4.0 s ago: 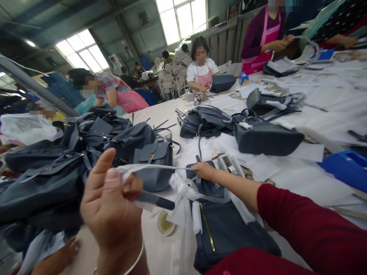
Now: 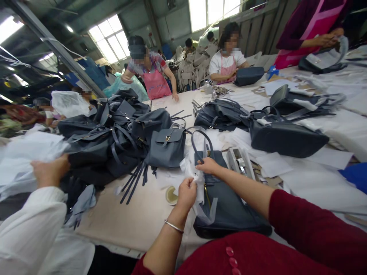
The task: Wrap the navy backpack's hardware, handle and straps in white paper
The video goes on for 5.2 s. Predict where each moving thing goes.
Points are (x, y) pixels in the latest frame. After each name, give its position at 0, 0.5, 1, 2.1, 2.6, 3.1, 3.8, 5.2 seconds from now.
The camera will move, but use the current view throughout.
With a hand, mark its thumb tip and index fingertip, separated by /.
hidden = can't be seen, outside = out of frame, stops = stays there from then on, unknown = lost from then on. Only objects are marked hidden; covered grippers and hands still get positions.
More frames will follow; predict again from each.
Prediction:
navy backpack strap: (200, 136) (218, 137) (262, 96) (247, 101) (243, 103) (244, 128) (246, 85) (209, 165)
long white paper strip: (194, 174) (199, 164) (211, 156) (207, 147) (206, 158) (199, 146) (203, 136) (194, 170)
left hand: (196, 183)/(197, 181) (192, 178)/(193, 179) (190, 183)/(190, 187) (204, 159)/(204, 163) (199, 174)/(196, 183) (181, 172)/(179, 170) (202, 161)/(199, 149) (199, 184)/(196, 191)
right hand: (196, 168)/(199, 166) (206, 150)/(209, 147) (241, 99)/(247, 95) (227, 107)/(230, 104) (226, 105)/(229, 104) (239, 83)/(244, 82) (219, 85)/(222, 84) (201, 185)/(208, 189)

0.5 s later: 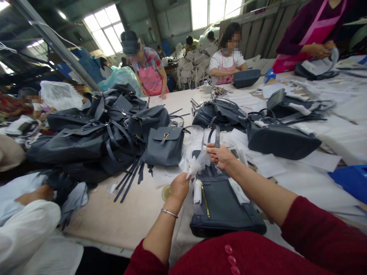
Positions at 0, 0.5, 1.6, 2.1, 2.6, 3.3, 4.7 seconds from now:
navy backpack strap: (217, 136) (265, 96) (250, 101) (245, 103) (245, 128) (255, 82) (210, 164)
long white paper strip: (196, 163) (210, 155) (206, 147) (205, 158) (198, 145) (203, 135) (193, 171)
left hand: (190, 177)/(190, 177) (187, 182)/(187, 186) (204, 158)/(204, 162) (198, 173)/(195, 182) (178, 171)/(176, 169) (201, 160)/(198, 148) (198, 183)/(195, 190)
right hand: (205, 149)/(208, 146) (245, 99)/(250, 95) (230, 106)/(233, 102) (228, 105)/(231, 103) (243, 83)/(248, 81) (227, 81)/(230, 80) (201, 184)/(208, 189)

